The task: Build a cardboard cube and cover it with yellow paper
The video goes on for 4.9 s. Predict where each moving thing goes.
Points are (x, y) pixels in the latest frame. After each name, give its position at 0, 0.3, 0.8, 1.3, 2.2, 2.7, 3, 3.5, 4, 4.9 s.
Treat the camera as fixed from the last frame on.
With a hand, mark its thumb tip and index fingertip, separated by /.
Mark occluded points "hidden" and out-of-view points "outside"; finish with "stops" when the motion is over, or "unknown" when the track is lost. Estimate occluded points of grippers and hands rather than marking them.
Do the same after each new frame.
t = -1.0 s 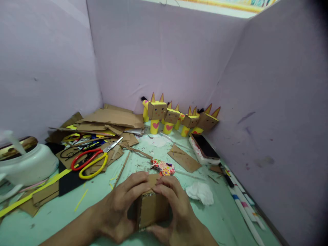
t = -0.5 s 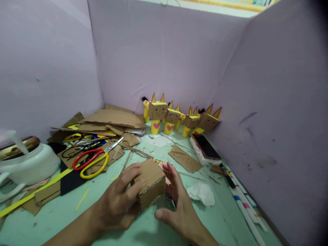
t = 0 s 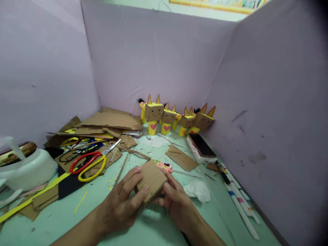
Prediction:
small cardboard cube: (151, 182) (154, 189) (154, 181) (148, 166) (144, 168) (142, 171) (141, 174) (139, 180) stops
left hand: (133, 196)/(147, 190) (137, 204)/(151, 207) (140, 190)/(139, 159) (140, 175)/(140, 151) (139, 190)/(138, 148) (136, 190)/(138, 151) (136, 193)/(138, 157) (137, 197)/(141, 163) (137, 198)/(142, 167) (137, 197)/(140, 164)
right hand: (163, 185)/(156, 169) (161, 189)/(153, 174) (154, 186)/(163, 162) (143, 175)/(151, 152) (142, 181)/(150, 152) (149, 175)/(151, 160) (149, 176)/(148, 167) (151, 188)/(149, 184) (151, 188)/(147, 187) (151, 189)/(149, 181)

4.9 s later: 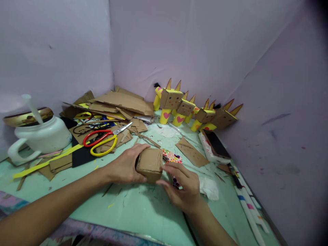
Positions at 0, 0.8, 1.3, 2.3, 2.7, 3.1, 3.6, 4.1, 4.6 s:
small cardboard cube: (150, 165) (135, 138) (138, 141) (140, 143) (140, 144) (139, 143) (142, 149) (147, 161) (153, 171)
floral-patterned hot glue gun: (172, 159) (182, 152) (179, 154) (174, 160) (174, 161) (174, 160) (180, 151) (171, 156) (161, 149)
left hand: (147, 179)/(152, 150) (137, 150)/(132, 123) (138, 153)/(134, 126) (139, 155)/(135, 127) (139, 155)/(135, 128) (139, 155)/(135, 128) (141, 161)/(138, 132) (144, 174)/(147, 143) (148, 186)/(156, 154)
right hand: (164, 176)/(163, 168) (175, 155)/(177, 163) (171, 167)/(168, 163) (167, 171)/(164, 170) (166, 172)/(165, 173) (167, 171)/(166, 174) (172, 160)/(171, 161) (175, 161)/(175, 158) (166, 172)/(165, 154)

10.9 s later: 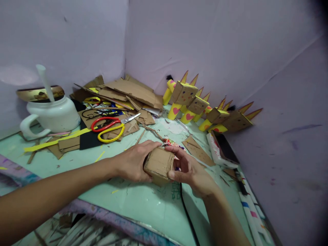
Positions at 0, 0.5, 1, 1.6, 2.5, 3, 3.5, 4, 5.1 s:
left hand: (156, 181)/(165, 150) (155, 180)/(164, 150) (152, 178)/(165, 150) (152, 178)/(165, 150) (151, 178)/(164, 150) (153, 179)/(164, 149) (152, 177)/(164, 149) (152, 176)/(163, 148) (146, 167)/(155, 143)

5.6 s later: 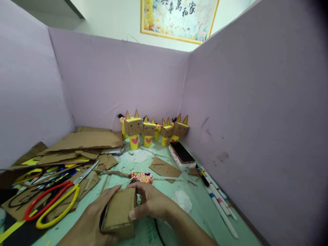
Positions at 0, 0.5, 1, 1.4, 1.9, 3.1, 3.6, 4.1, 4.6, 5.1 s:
left hand: (120, 229)/(122, 187) (118, 233)/(123, 189) (117, 235)/(123, 188) (119, 235)/(123, 189) (119, 235)/(123, 189) stops

